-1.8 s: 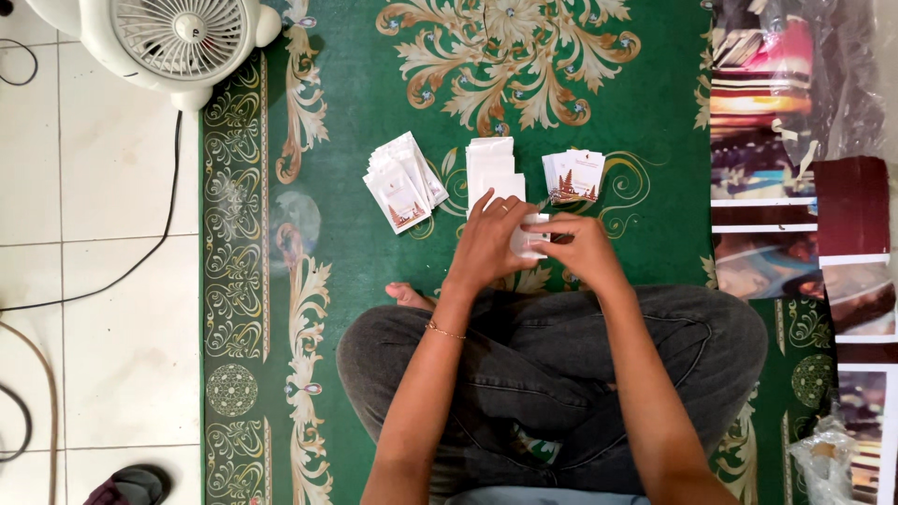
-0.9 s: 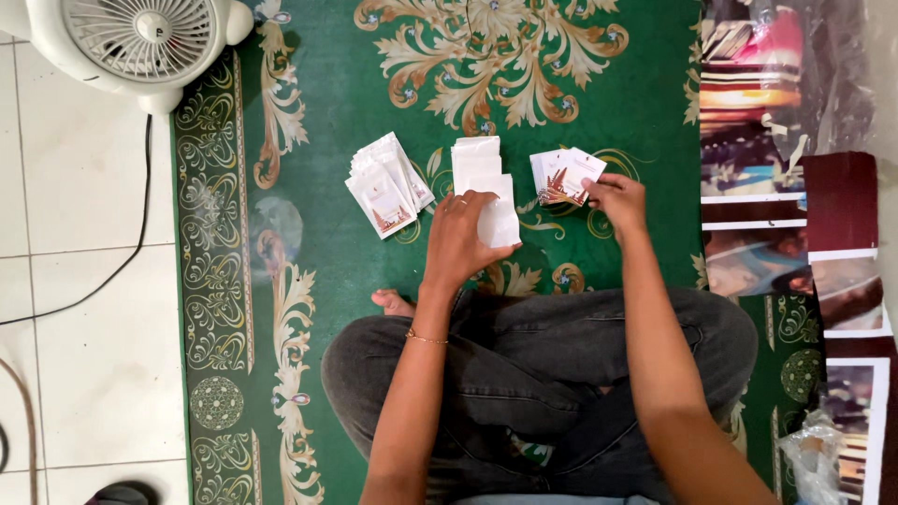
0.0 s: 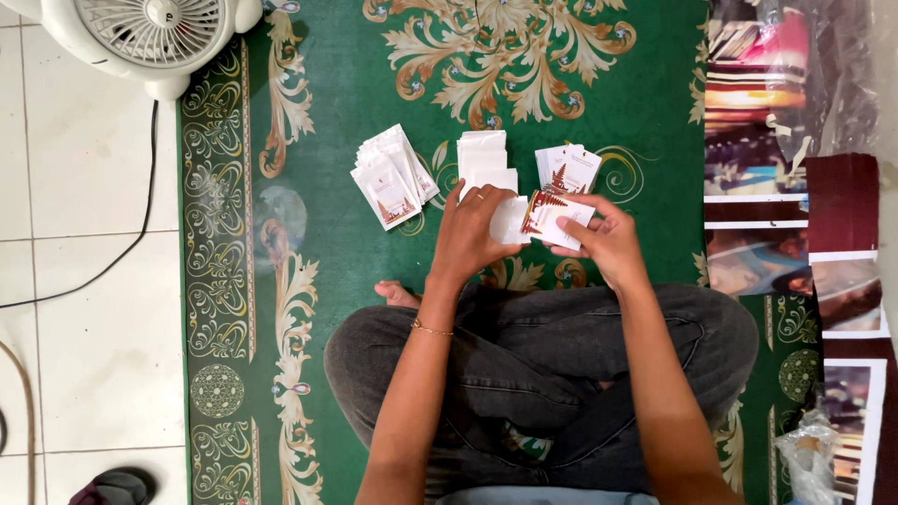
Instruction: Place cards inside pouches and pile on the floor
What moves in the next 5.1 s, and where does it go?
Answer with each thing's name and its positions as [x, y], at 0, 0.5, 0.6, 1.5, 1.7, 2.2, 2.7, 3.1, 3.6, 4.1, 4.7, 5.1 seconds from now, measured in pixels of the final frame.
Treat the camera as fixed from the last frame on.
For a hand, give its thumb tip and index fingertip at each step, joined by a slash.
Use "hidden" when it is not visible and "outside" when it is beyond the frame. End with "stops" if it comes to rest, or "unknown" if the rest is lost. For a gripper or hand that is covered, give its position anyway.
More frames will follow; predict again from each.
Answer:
white pouch with clear front: [502, 220] [502, 221] [502, 221] [500, 220] [507, 225] [507, 226] [510, 227] [509, 228] [514, 230] [466, 187] [466, 187] [476, 186]
card with brown temple print: [558, 220] [556, 229] [556, 229] [555, 228] [553, 229] [552, 226] [553, 229] [548, 233] [557, 235] [527, 225] [512, 236] [521, 237]
left hand: [519, 245]/[512, 196] [517, 248]/[517, 197] [517, 249]/[518, 198] [533, 253]/[521, 194] [534, 267]/[529, 197] [531, 267]/[528, 194] [532, 269]/[531, 196] [528, 273]/[531, 197] [533, 280]/[539, 198] [438, 182]/[477, 158] [426, 202]/[508, 176] [429, 207]/[529, 181]
right hand: [562, 221]/[567, 199] [555, 229]/[557, 211] [555, 230]/[557, 210] [559, 228]/[550, 214] [553, 230]/[548, 219] [545, 235]/[552, 217] [540, 240]/[556, 222] [531, 244]/[546, 231] [528, 241]/[543, 227] [504, 224]/[514, 213] [494, 231]/[513, 232] [502, 229]/[524, 237]

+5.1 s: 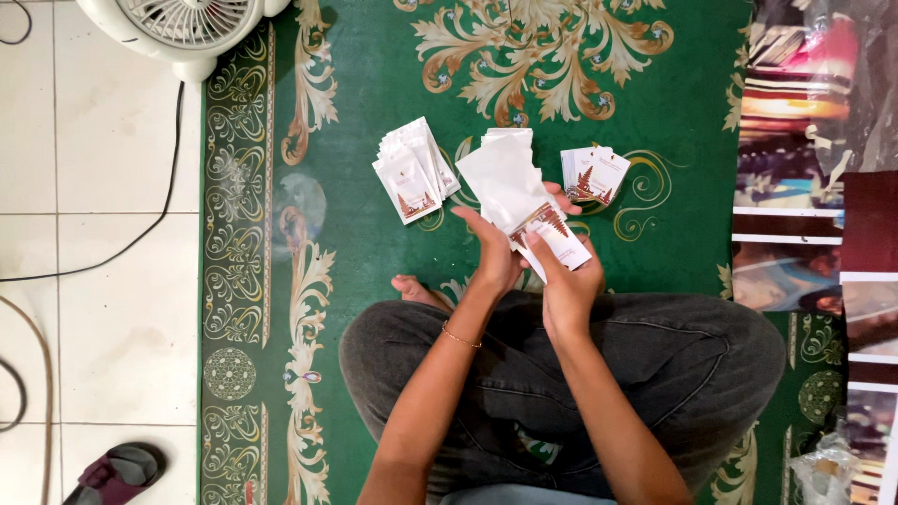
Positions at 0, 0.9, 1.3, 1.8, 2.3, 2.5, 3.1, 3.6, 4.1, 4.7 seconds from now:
white pouch with clear front: [504, 185] [491, 178] [493, 180] [493, 180] [490, 174] [496, 177] [523, 190] [558, 197] [579, 207] [569, 194]
card with brown temple print: [550, 241] [544, 234] [546, 234] [545, 233] [537, 225] [536, 226] [541, 211] [567, 209] [574, 197] [556, 192]
left hand: [454, 205]/[559, 184] [440, 213]/[541, 173] [437, 214]/[540, 166] [439, 212]/[538, 167] [438, 205]/[536, 163] [450, 203]/[546, 168] [477, 200]/[571, 195] [518, 190]/[535, 185] [548, 202]/[557, 190] [535, 198]/[528, 185]
right hand: [528, 231]/[550, 241] [524, 244]/[611, 210] [525, 247]/[529, 234] [529, 247]/[532, 232] [552, 242]/[570, 219] [553, 241]/[562, 232] [548, 226]/[568, 216] [564, 225]/[574, 212] [570, 212]/[589, 198] [608, 212]/[605, 200]

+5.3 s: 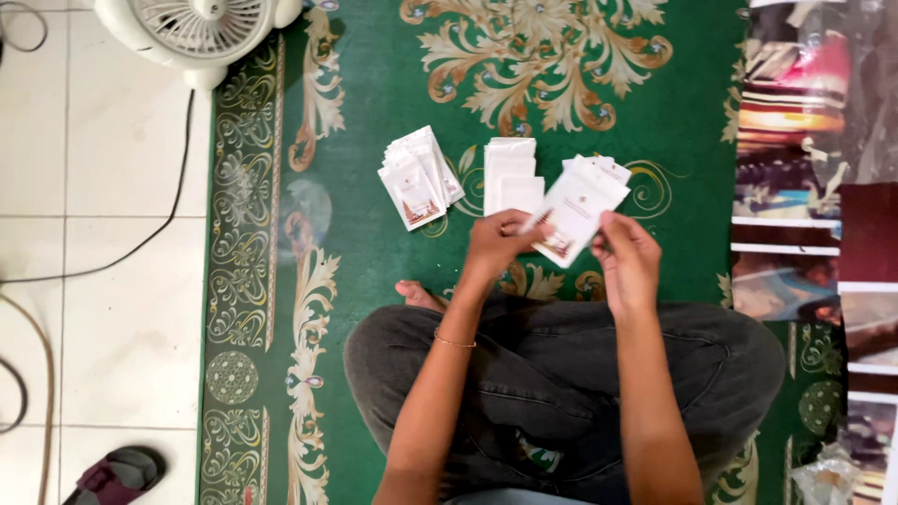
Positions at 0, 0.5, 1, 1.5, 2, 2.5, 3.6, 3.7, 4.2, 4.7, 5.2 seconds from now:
white pouch with clear front: [574, 213] [453, 204] [417, 193] stops
card with brown temple print: [568, 223] [454, 213] [418, 197] stops
white pouch with clear front: [521, 198] [521, 198] [521, 198] [521, 198] [530, 228] [546, 234] [559, 228] [559, 226] [553, 224] [568, 185] [516, 205]
left hand: [546, 227]/[539, 217] [362, 202]/[367, 191] [358, 205]/[360, 194] [392, 195]/[396, 186] [450, 189]/[461, 185] [525, 219]/[488, 177] [552, 222]/[538, 238] [550, 220]/[537, 235] [541, 227]/[527, 238] [556, 192]/[547, 231] [455, 192]/[514, 167]
right hand: [599, 221]/[597, 217] [478, 188]/[479, 186] [435, 174]/[445, 164] [515, 257]/[526, 220] [536, 251]/[531, 246] [572, 229]/[553, 228] [538, 239]/[552, 214] [544, 232]/[552, 213] [554, 225]/[564, 215] [570, 219]/[575, 205] [527, 239]/[536, 221]

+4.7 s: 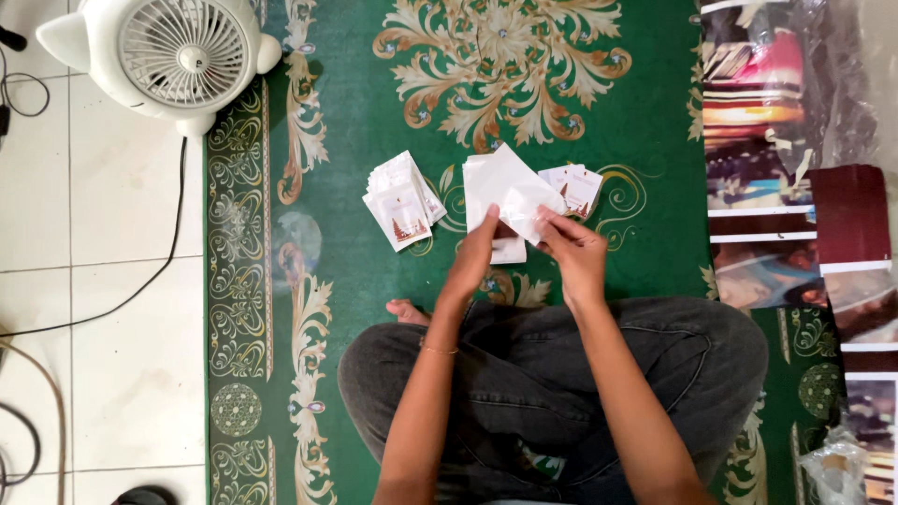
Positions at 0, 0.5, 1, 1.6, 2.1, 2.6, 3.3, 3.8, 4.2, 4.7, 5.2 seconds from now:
white pouch with clear front: [515, 194] [471, 217] [482, 217] [469, 214] [459, 217] [456, 218] [454, 218] [461, 214] stops
card with brown temple print: [578, 191] [578, 191] [578, 191] [578, 191] [578, 191] [597, 188] [516, 257] [513, 259] stops
left hand: [517, 201]/[519, 239] [426, 210]/[481, 181] [437, 212]/[505, 192] [442, 207]/[495, 195] [430, 206]/[485, 199] [428, 205]/[479, 196] [413, 212]/[471, 199] [427, 207]/[486, 196] stops
right hand: [538, 226]/[542, 212] [500, 248]/[506, 230] [500, 248]/[499, 225] [501, 254]/[501, 239] [583, 186]/[612, 161] [600, 199]/[614, 179] [520, 262]/[535, 235] [517, 262]/[525, 239] stops

